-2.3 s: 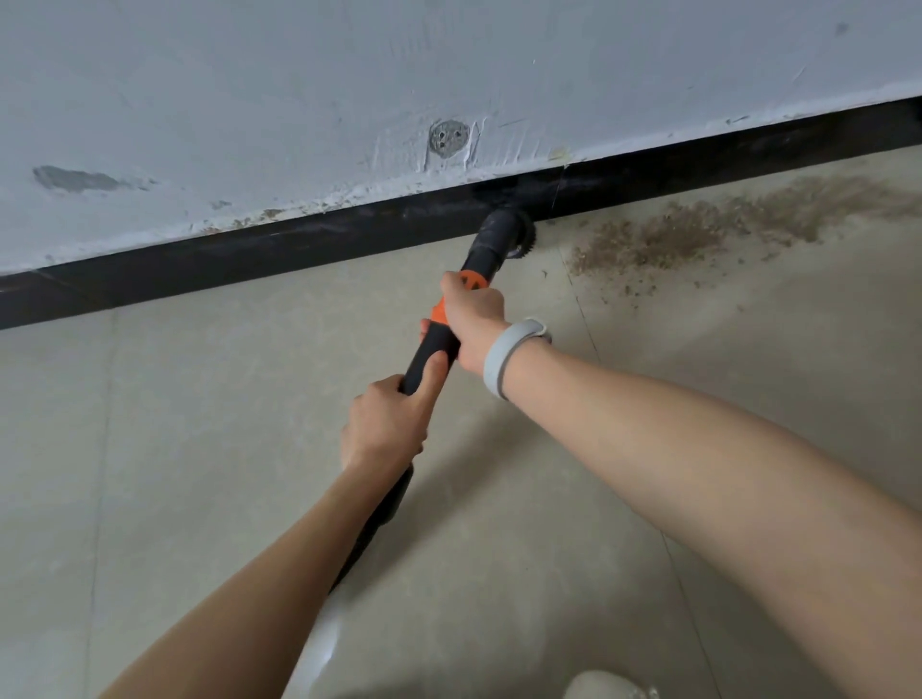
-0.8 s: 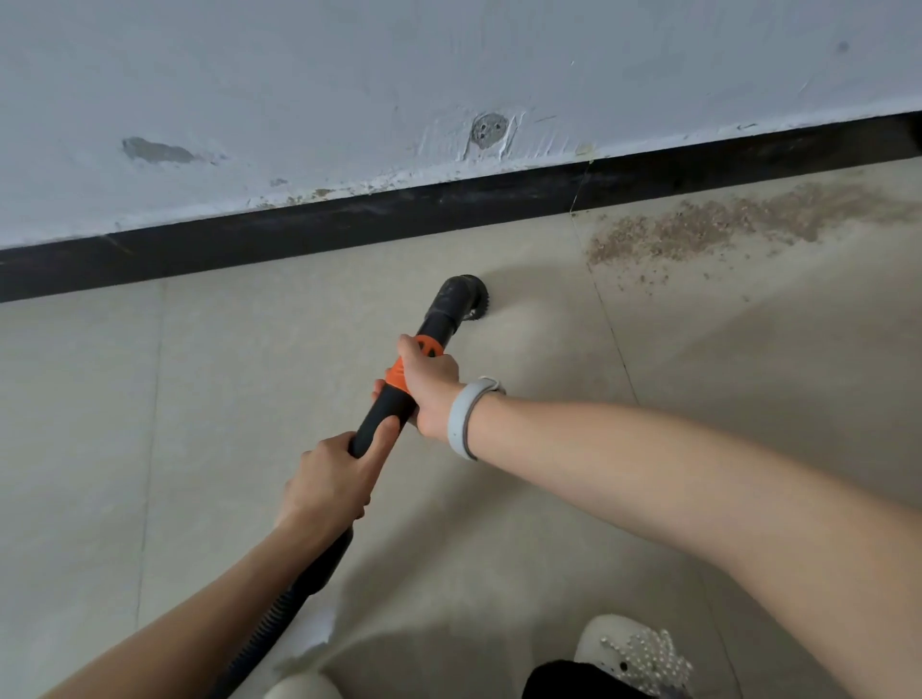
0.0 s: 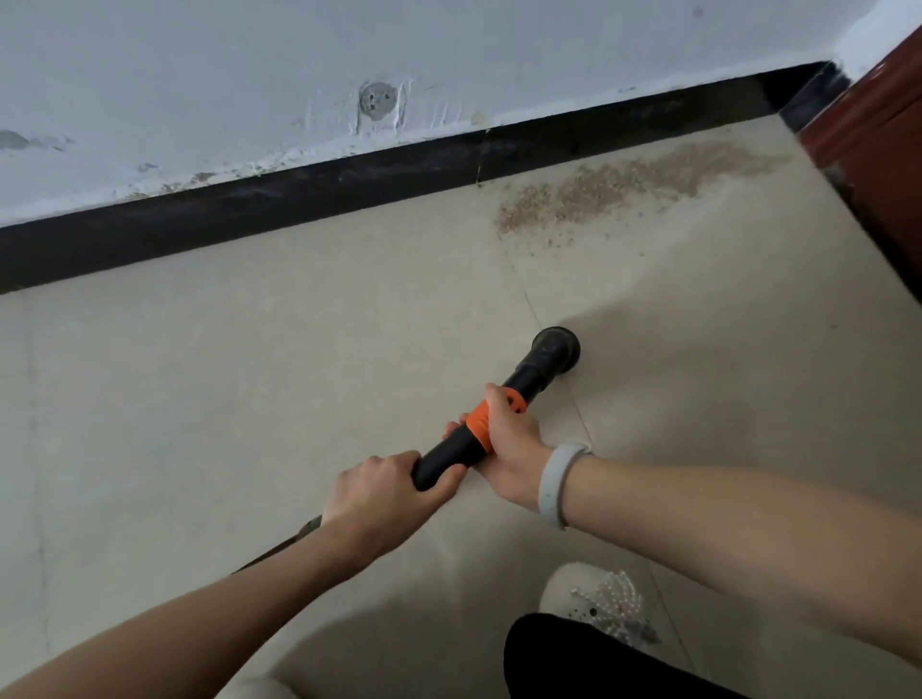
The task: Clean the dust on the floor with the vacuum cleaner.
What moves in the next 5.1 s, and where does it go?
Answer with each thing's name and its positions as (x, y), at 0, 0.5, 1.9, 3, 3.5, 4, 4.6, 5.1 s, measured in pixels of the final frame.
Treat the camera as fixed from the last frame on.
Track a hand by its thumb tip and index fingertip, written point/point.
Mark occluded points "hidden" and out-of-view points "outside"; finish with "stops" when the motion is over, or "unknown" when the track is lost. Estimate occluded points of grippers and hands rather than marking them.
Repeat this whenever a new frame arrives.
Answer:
black and orange vacuum wand with hose: (464, 444) (403, 311) (468, 351) (609, 306) (575, 347) (501, 353) (544, 326) (604, 286)
left hand: (455, 460)/(413, 488) (404, 323)/(372, 365) (463, 368)/(435, 399) (617, 312)/(593, 348) (588, 352)/(570, 392) (519, 365)/(513, 410) (568, 334)/(548, 385) (620, 293)/(598, 335)
right hand: (474, 391)/(474, 410) (415, 263)/(418, 286) (471, 294)/(473, 314) (600, 258)/(605, 277) (565, 292)/(564, 313) (474, 296)/(493, 316) (521, 274)/(524, 295) (593, 242)/(595, 258)

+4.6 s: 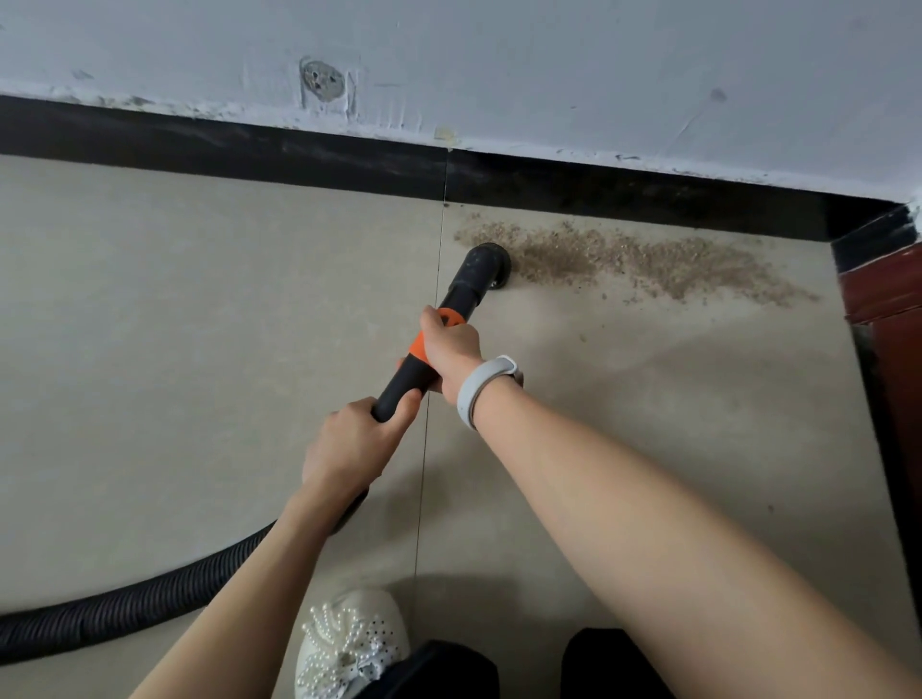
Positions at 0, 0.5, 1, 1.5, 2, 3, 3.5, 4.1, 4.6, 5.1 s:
black and orange vacuum wand with hose: (413, 373) (502, 357) (386, 347) (413, 347) (470, 329) (402, 331) (403, 325) (488, 317) (544, 301) (426, 321)
left hand: (412, 393)/(385, 436) (502, 372)/(466, 406) (386, 366)/(369, 412) (413, 363)/(392, 410) (476, 342)/(446, 387) (399, 347)/(379, 387) (401, 340)/(377, 377) (486, 331)/(449, 352) (540, 316)/(495, 335) (426, 339)/(390, 369)
right hand: (416, 310)/(425, 333) (515, 306)/(515, 323) (376, 273)/(398, 304) (401, 282)/(417, 308) (470, 275)/(479, 296) (405, 269)/(414, 288) (402, 265)/(409, 285) (502, 266)/(501, 283) (556, 255)/(553, 277) (436, 269)/(438, 290)

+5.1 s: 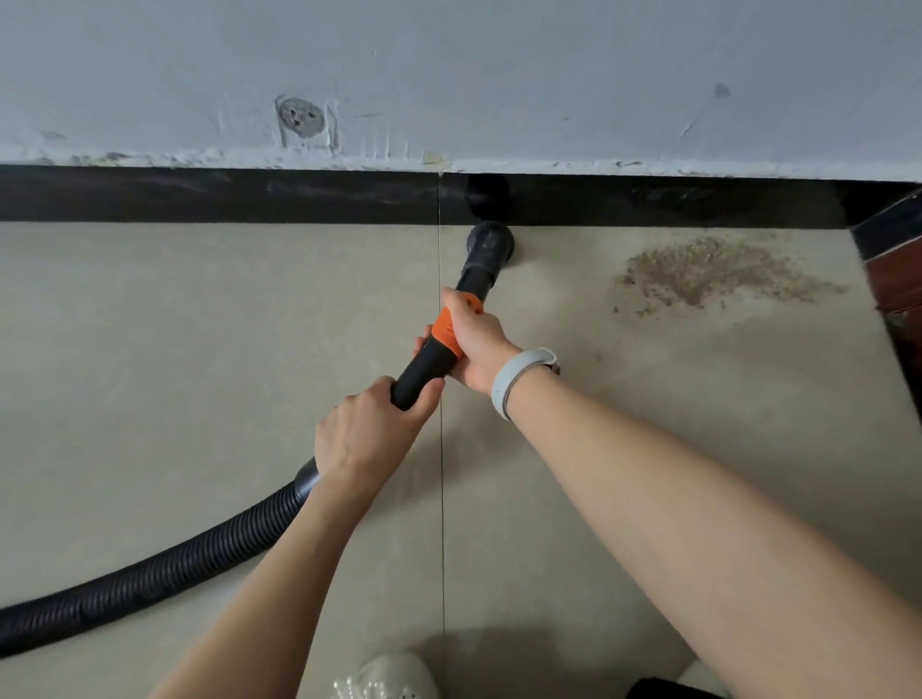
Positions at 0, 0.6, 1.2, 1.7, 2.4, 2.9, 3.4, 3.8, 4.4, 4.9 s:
black and orange vacuum wand with hose: (432, 357) (510, 420) (430, 426) (503, 358) (483, 341) (464, 444) (361, 537) (379, 476) (547, 407) (583, 436)
left hand: (434, 378)/(398, 412) (503, 439)/(458, 458) (430, 446)/(389, 481) (503, 381)/(459, 411) (477, 361)/(429, 380) (458, 472)/(408, 488) (358, 563)/(313, 588) (375, 503)/(325, 536) (554, 426)/(508, 455) (593, 456)/(544, 480)
right hand: (437, 300)/(442, 323) (528, 365)/(526, 385) (443, 362)/(444, 382) (510, 307)/(508, 328) (499, 289)/(494, 312) (476, 380)/(474, 402) (382, 463)/(383, 487) (396, 407)/(396, 434) (564, 353)/(561, 376) (601, 375)/(594, 403)

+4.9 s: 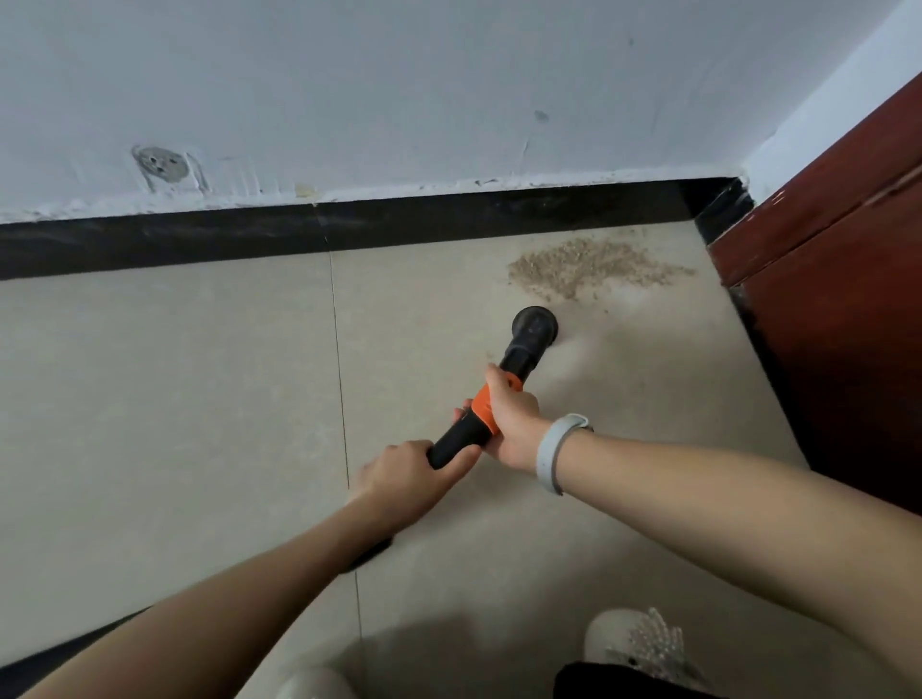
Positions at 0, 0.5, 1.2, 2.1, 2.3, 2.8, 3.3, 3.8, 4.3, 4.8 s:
black and orange vacuum wand with hose: (470, 428) (437, 378) (365, 416) (447, 359) (469, 340) (459, 330) (464, 333) (563, 303) (637, 292) (634, 285)
left hand: (475, 444)/(439, 475) (445, 392)/(413, 428) (360, 430)/(337, 475) (450, 380)/(419, 421) (473, 359)/(437, 391) (461, 341)/(438, 389) (444, 379)/(412, 400) (545, 341)/(508, 359) (624, 326)/(581, 334) (620, 319)/(580, 333)
right hand: (482, 371)/(479, 397) (451, 307)/(444, 332) (378, 341)/(378, 368) (443, 304)/(444, 323) (469, 291)/(472, 310) (467, 277)/(465, 298) (485, 276)/(473, 296) (584, 252)/(570, 275) (657, 243)/(643, 266) (652, 239)/(638, 261)

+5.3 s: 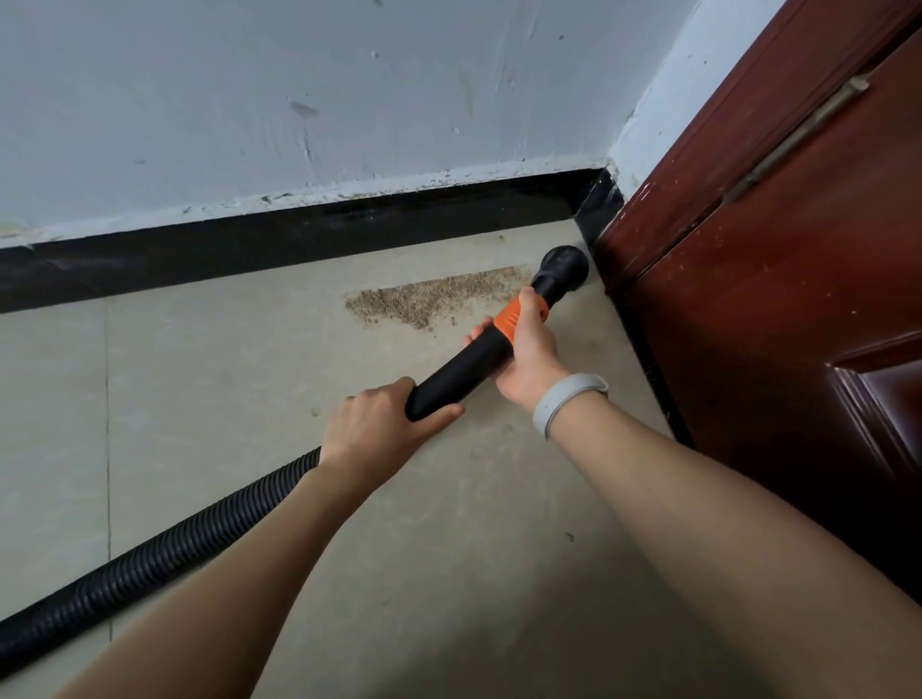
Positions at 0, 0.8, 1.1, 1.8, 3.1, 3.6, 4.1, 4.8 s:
black and orange vacuum wand with hose: (484, 353) (270, 404) (201, 436) (148, 500) (324, 412) (371, 388) (417, 363) (467, 351)
left hand: (455, 400)/(407, 410) (234, 473)/(188, 499) (179, 491)/(141, 538) (135, 558)/(93, 614) (312, 455)/(294, 501) (360, 428)/(334, 472) (406, 404)/(370, 442) (453, 392)/(413, 422)
right hand: (511, 289)/(498, 314) (290, 317)/(281, 353) (210, 341)/(220, 374) (160, 401)/(158, 443) (336, 333)/(333, 366) (383, 312)/(380, 341) (431, 295)/(424, 325) (489, 290)/(476, 321)

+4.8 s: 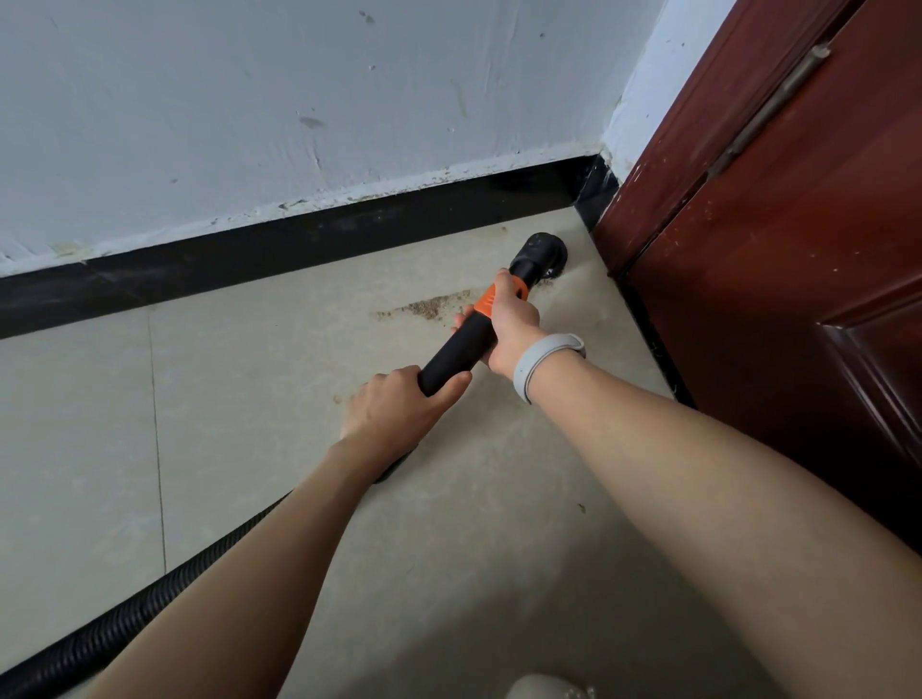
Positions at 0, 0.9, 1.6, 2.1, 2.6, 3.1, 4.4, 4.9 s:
black and orange vacuum wand with hose: (473, 334) (238, 454) (331, 433) (306, 420) (176, 480) (333, 467) (363, 415) (435, 408)
left hand: (461, 372)/(425, 403) (220, 493)/(201, 548) (308, 473)/(279, 517) (289, 459)/(267, 505) (162, 526)/(157, 578) (313, 506)/(271, 550) (347, 456)/(312, 496) (423, 443)/(389, 478)
right hand: (491, 277)/(480, 307) (250, 370)/(249, 408) (345, 359)/(339, 390) (316, 343)/(317, 377) (163, 393)/(176, 432) (358, 389)/(346, 422) (384, 342)/(373, 372) (460, 337)/(447, 367)

